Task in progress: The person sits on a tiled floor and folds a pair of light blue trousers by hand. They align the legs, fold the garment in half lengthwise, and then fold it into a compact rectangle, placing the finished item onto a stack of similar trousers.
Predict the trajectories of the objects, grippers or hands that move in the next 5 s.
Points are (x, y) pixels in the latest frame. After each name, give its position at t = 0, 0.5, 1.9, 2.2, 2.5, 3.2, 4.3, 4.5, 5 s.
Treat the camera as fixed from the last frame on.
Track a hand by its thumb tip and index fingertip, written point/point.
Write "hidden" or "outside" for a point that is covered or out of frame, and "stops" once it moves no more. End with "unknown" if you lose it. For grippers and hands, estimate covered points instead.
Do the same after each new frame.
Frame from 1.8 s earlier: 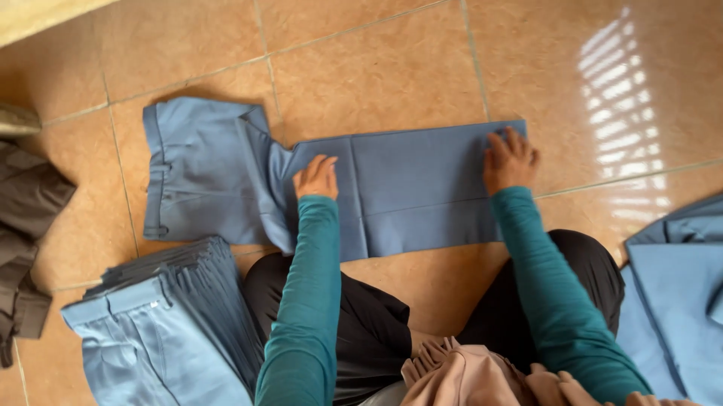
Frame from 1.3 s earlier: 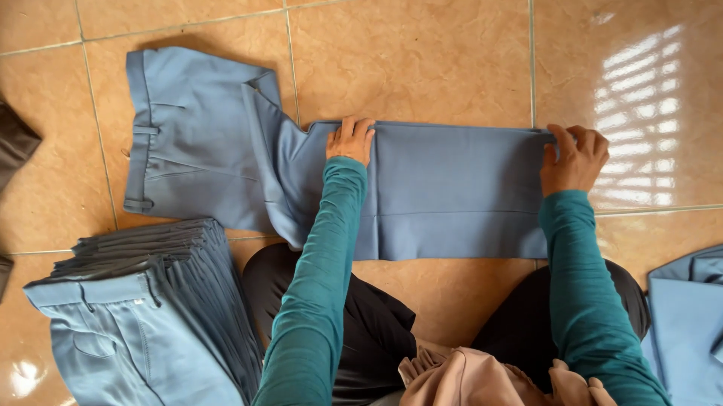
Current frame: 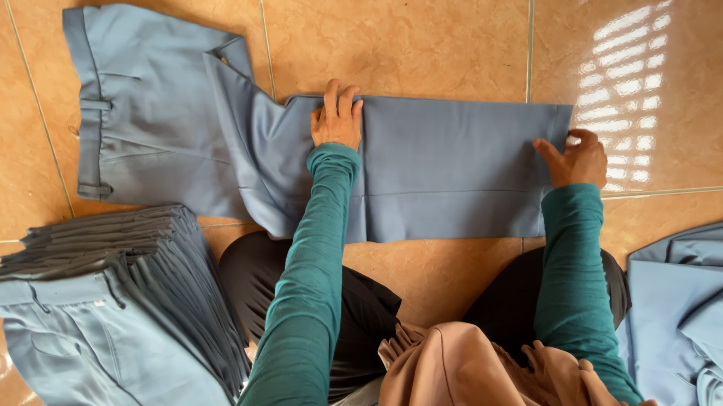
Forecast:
light blue trousers: (364, 164) (363, 166) (440, 181) (421, 163) (363, 147) (338, 145) (346, 153) (346, 148) (333, 152)
left hand: (356, 100)/(353, 90) (354, 107)/(349, 91) (514, 189)/(518, 166) (517, 185)/(523, 165) (354, 145)/(375, 141) (333, 176)/(321, 151) (345, 170)/(338, 157) (348, 171)/(344, 158) (410, 211)/(404, 180)
right hand: (537, 141)/(573, 135) (522, 168)/(558, 168) outside/(698, 192) (655, 201)/(624, 163) (477, 210)/(484, 159) (510, 173)/(512, 156) (497, 218)/(502, 214) (476, 251)/(481, 246) (436, 225)/(454, 195)

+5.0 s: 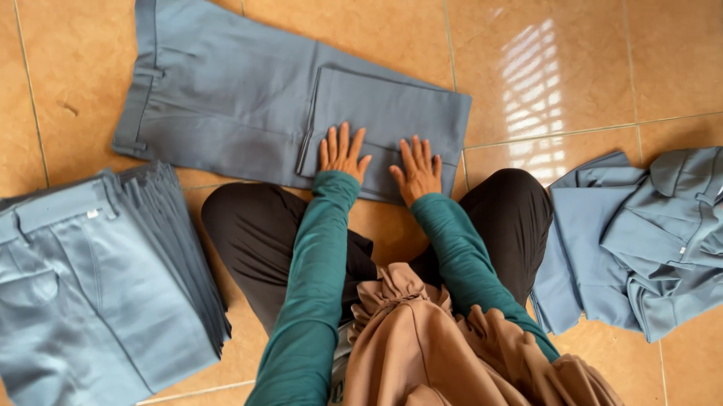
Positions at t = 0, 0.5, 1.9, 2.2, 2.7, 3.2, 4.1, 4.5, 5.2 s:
light blue trousers: (299, 107) (297, 110) (316, 120) (402, 139) (358, 137) (375, 117) (382, 122) (388, 129) (399, 148)
left hand: (368, 158)/(361, 131) (361, 154)/(348, 130) (360, 154)/(345, 132) (417, 174)/(412, 156) (403, 202)/(410, 191) (414, 213)/(421, 204) (312, 151)/(294, 143) (351, 179)/(321, 168) (363, 170)/(347, 149)
right hand: (392, 169)/(403, 143) (375, 151)/(381, 124) (468, 156)/(481, 144) (538, 156)/(545, 144) (397, 119)/(408, 90) (423, 148)/(419, 136) (429, 153)/(426, 142) (442, 147)/(434, 125) (399, 144)/(390, 123)

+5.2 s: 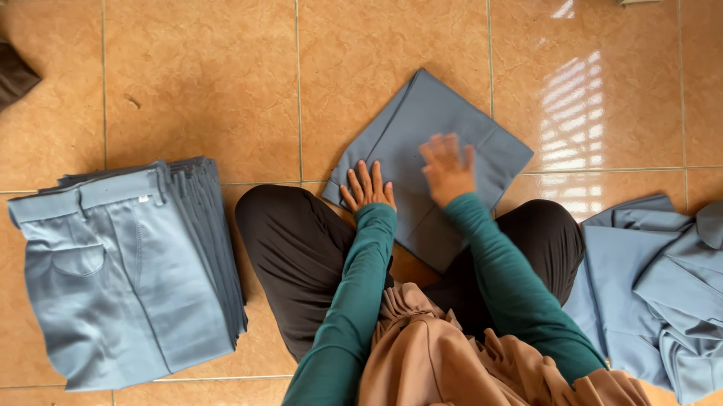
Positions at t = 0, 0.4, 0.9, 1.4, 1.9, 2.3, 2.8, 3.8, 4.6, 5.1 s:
light blue trousers: (427, 169) (421, 165) (426, 158) (423, 160) (421, 153) (420, 152) (419, 149) (423, 153) (428, 166) (429, 153)
left hand: (389, 186)/(376, 165) (383, 182)/(370, 159) (379, 179)/(368, 155) (382, 180)/(372, 155) (382, 180)/(373, 154) (383, 179)/(374, 153) (383, 179)/(374, 153) (379, 181)/(369, 157) (377, 178)/(350, 159) (366, 180)/(335, 174)
right hand: (427, 166)/(421, 145) (529, 123)/(556, 113) (386, 145)/(380, 120) (416, 94)/(412, 88) (439, 78)/(435, 61) (443, 74)/(438, 68) (432, 68)/(443, 34) (426, 181)/(436, 159) (455, 176)/(474, 151) (410, 236)/(416, 185)

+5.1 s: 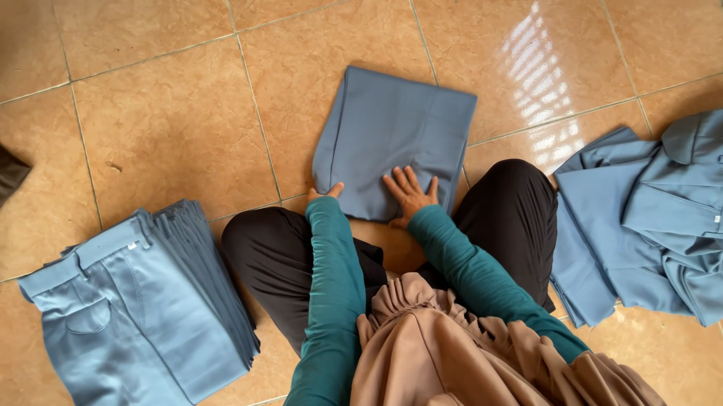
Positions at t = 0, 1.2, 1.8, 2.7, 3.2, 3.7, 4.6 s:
light blue trousers: (393, 147) (391, 151) (371, 118) (372, 136) (373, 132) (378, 133) (384, 142)
left hand: (344, 187)/(315, 189) (308, 117)/(312, 122) (316, 176)/(297, 167) (339, 159)/(323, 142) (363, 141)/(353, 120) (325, 163)/(305, 149) (336, 152)/(322, 155)
right hand: (392, 226)/(384, 177) (448, 103)/(447, 77) (424, 164)/(441, 141) (418, 147)/(435, 129) (392, 131)/(405, 108) (411, 123)/(416, 106) (413, 149)/(435, 133)

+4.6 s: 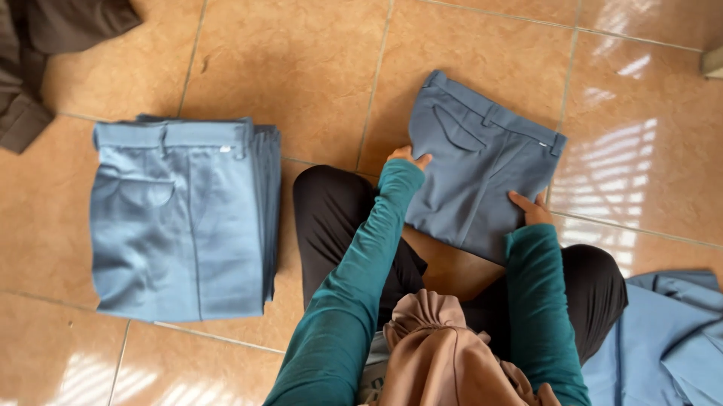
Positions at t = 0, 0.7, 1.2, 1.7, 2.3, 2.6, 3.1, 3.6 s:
light blue trousers: (480, 169) (239, 161) (205, 217) (186, 216) stops
left hand: (430, 155)/(410, 150) (127, 152)/(115, 142) (131, 240)/(104, 228) (234, 226)/(207, 211) (256, 213)/(217, 201) (255, 213)/(214, 201) (289, 204)/(249, 189) (365, 177)/(340, 146)
right hand: (507, 191)/(531, 185) (296, 183)/(310, 143) (243, 267)/(253, 247) (282, 191)/(286, 163) (244, 204)/(222, 177) (244, 206)/(219, 177) (285, 195)/(269, 165) (365, 166)/(370, 132)

